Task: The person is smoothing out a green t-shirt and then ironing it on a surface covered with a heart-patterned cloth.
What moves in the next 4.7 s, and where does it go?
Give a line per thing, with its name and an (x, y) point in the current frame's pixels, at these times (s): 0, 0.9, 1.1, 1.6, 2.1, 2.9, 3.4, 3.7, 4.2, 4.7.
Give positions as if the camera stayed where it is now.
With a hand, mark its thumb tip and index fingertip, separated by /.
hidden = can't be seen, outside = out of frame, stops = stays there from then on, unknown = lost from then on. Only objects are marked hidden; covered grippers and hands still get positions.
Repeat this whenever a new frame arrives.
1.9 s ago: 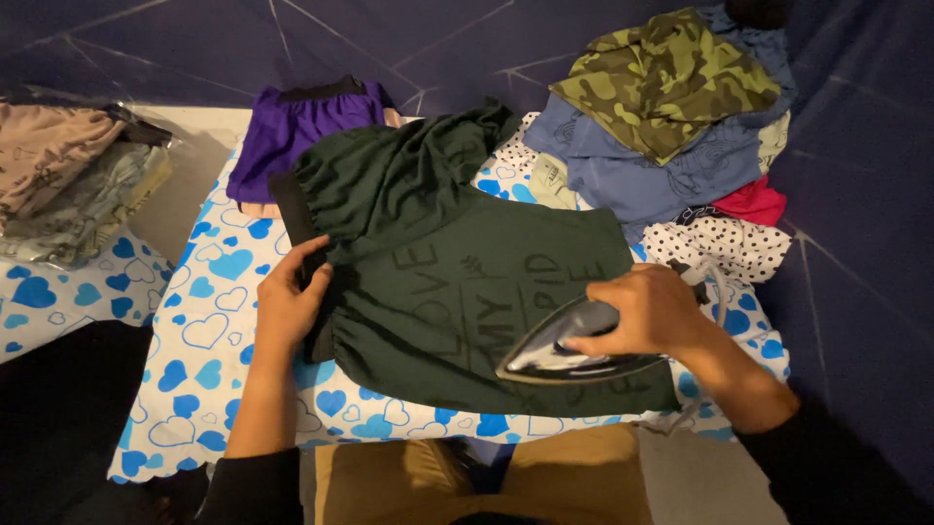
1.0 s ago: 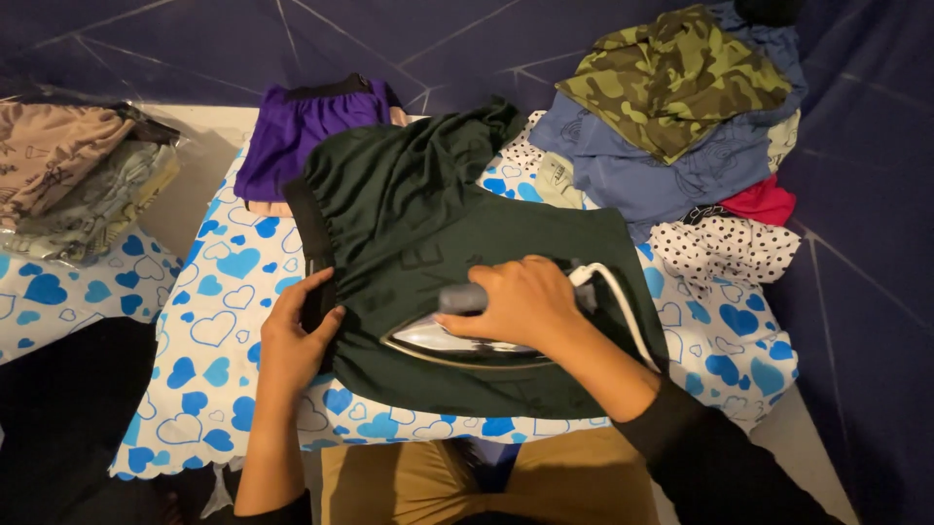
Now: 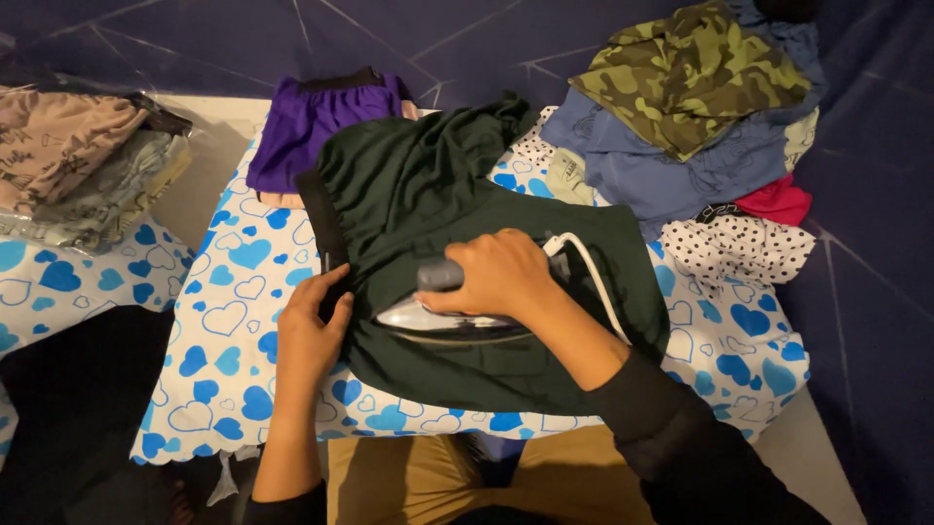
steam iron with grey handle: (470, 302) (460, 284) (464, 286) (486, 283) (558, 254) (456, 255) (458, 259) (471, 273) (546, 270) (526, 319)
left hand: (349, 297)/(347, 266) (349, 297)/(348, 266) (350, 298)/(349, 266) (349, 298)/(347, 266) (356, 279)/(353, 255) (347, 252)/(343, 220) (350, 258)/(343, 222) (348, 260)/(343, 222) (350, 269)/(340, 233) (345, 294)/(351, 260)
right hand: (427, 304)/(463, 266) (419, 277)/(458, 248) (424, 280)/(460, 248) (447, 271)/(488, 248) (519, 222)/(560, 214) (410, 244)/(451, 225) (415, 249)/(456, 228) (430, 264)/(470, 238) (510, 242)/(552, 225) (496, 314)/(529, 284)

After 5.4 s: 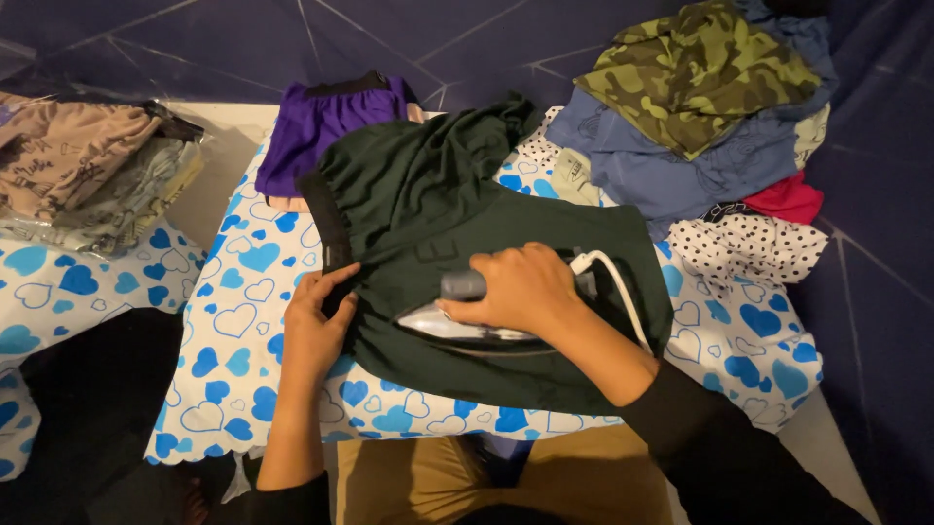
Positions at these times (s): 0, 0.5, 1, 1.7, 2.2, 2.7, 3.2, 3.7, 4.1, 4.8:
steam iron with grey handle: (493, 312) (476, 305) (474, 304) (520, 266) (464, 256) (453, 259) (476, 272) (538, 288) (525, 309) (538, 275)
left hand: (352, 298)/(357, 266) (353, 294)/(355, 268) (354, 295)/(355, 268) (350, 260)/(353, 245) (351, 252)/(350, 234) (352, 257)/(351, 236) (351, 257)/(351, 236) (354, 274)/(342, 250) (357, 294)/(352, 266) (358, 287)/(358, 261)
right hand: (449, 311)/(486, 280) (431, 306)/(464, 273) (430, 306)/(464, 270) (478, 251)/(519, 227) (422, 246)/(463, 228) (409, 252)/(449, 229) (437, 266)/(473, 237) (502, 278)/(536, 247) (494, 306)/(528, 276) (498, 262)/(540, 237)

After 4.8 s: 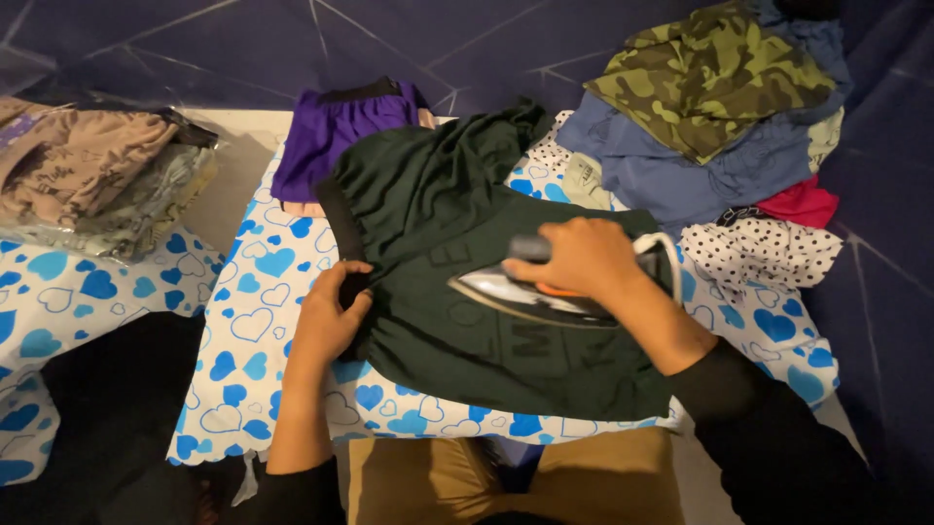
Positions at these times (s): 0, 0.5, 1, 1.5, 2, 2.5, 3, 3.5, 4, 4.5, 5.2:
steam iron with grey handle: (549, 284) (493, 268) (456, 272) (471, 272) (476, 279) (468, 279) (463, 287) (472, 295) (521, 314) (509, 309) (502, 314)
left hand: (369, 295)/(369, 269) (358, 271)/(358, 257) (359, 275)/(362, 260) (358, 274)/(362, 259) (360, 274)/(362, 259) (360, 274)/(362, 259) (361, 277)/(363, 261) (361, 277)/(364, 262) (357, 281)/(354, 251) (367, 312)/(367, 282) (350, 317)/(360, 283)
right hand: (509, 271)/(550, 246) (453, 254)/(494, 238) (408, 263)/(448, 239) (432, 261)/(470, 235) (435, 269)/(476, 244) (423, 267)/(468, 244) (415, 273)/(463, 251) (422, 282)/(471, 260) (483, 305)/(521, 275) (472, 305)/(507, 274) (460, 314)/(495, 284)

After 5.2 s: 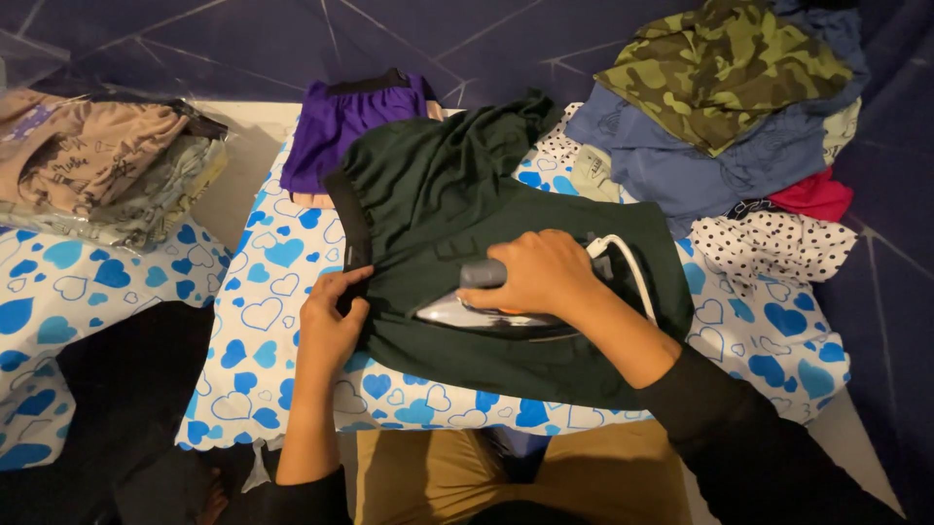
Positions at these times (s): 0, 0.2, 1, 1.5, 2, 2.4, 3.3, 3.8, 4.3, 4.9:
steam iron with grey handle: (509, 302) (507, 301) (482, 277) (476, 286) (536, 255) (533, 253) (467, 265) (518, 266) (520, 288) (476, 274)
left hand: (361, 304)/(371, 271) (359, 304)/(371, 272) (371, 297)/(376, 274) (371, 295)/(377, 273) (377, 291)/(382, 263) (378, 257)/(378, 235) (371, 259)/(377, 237) stops
right hand: (469, 302)/(503, 273) (466, 298)/(501, 270) (438, 261)/(480, 243) (435, 278)/(469, 250) (500, 235)/(540, 216) (497, 234)/(536, 219) (419, 252)/(462, 227) (475, 247)/(517, 227) (482, 278)/(519, 255) (429, 259)/(470, 235)

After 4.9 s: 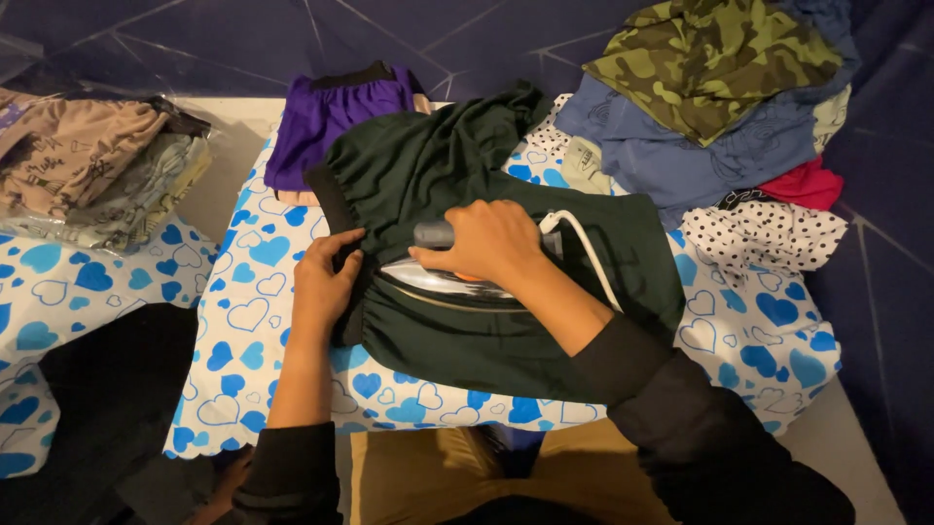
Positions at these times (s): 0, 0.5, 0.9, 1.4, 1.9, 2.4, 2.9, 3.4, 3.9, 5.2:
steam iron with grey handle: (467, 270) (459, 261) (512, 263) (478, 273) (531, 310) (464, 276) (482, 275) (527, 289) (501, 317) (608, 294)
left hand: (358, 255)/(362, 231) (357, 254)/(361, 231) (365, 268)/(357, 246) (362, 289)/(365, 259) (359, 286)/(365, 256) (354, 287)/(358, 260) (354, 290)/(358, 264) (356, 292)/(359, 268) (356, 320)/(360, 283) (365, 275)/(367, 252)
right hand: (417, 256)/(460, 229) (413, 248)/(458, 225) (471, 248)/(513, 227) (432, 263)/(476, 240) (491, 316)/(521, 281) (407, 266)/(460, 244) (432, 256)/(481, 233) (486, 278)/(525, 251) (458, 320)/(495, 285) (572, 270)/(613, 252)

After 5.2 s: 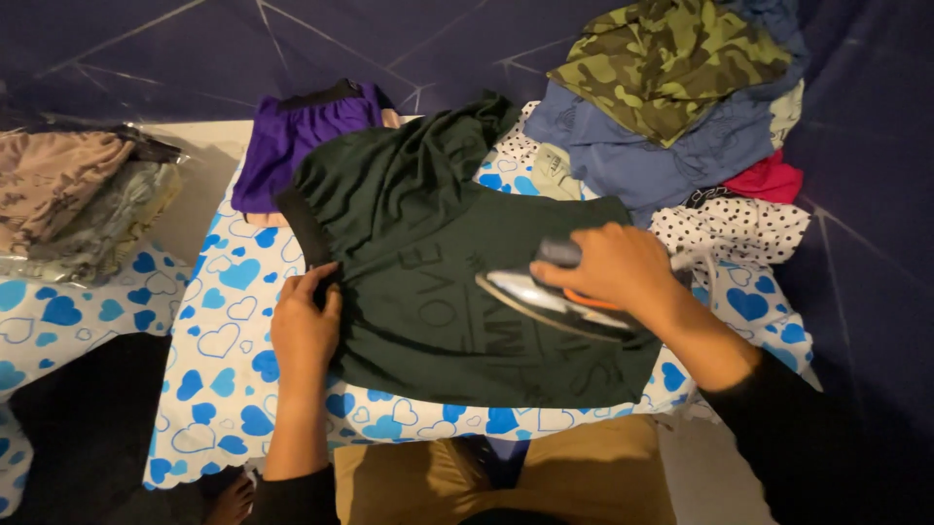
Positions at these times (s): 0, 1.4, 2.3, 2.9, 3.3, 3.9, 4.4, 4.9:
steam iron with grey handle: (578, 298) (600, 329) (608, 331) (597, 353) (592, 354) (535, 347) (460, 356) (575, 328)
left hand: (335, 293)/(336, 270) (529, 409)/(536, 375) (548, 422)/(561, 407) (590, 462)/(590, 451) (360, 339)/(299, 312) (329, 365)/(317, 339) (348, 304)/(333, 287) (344, 305)/(340, 292)
right hand: (540, 276)/(581, 255) (564, 315)/(618, 292) (570, 322)/(619, 295) (569, 358)/(600, 316) (559, 354)/(590, 310) (498, 352)/(530, 313) (408, 352)/(453, 317) (539, 309)/(588, 284)

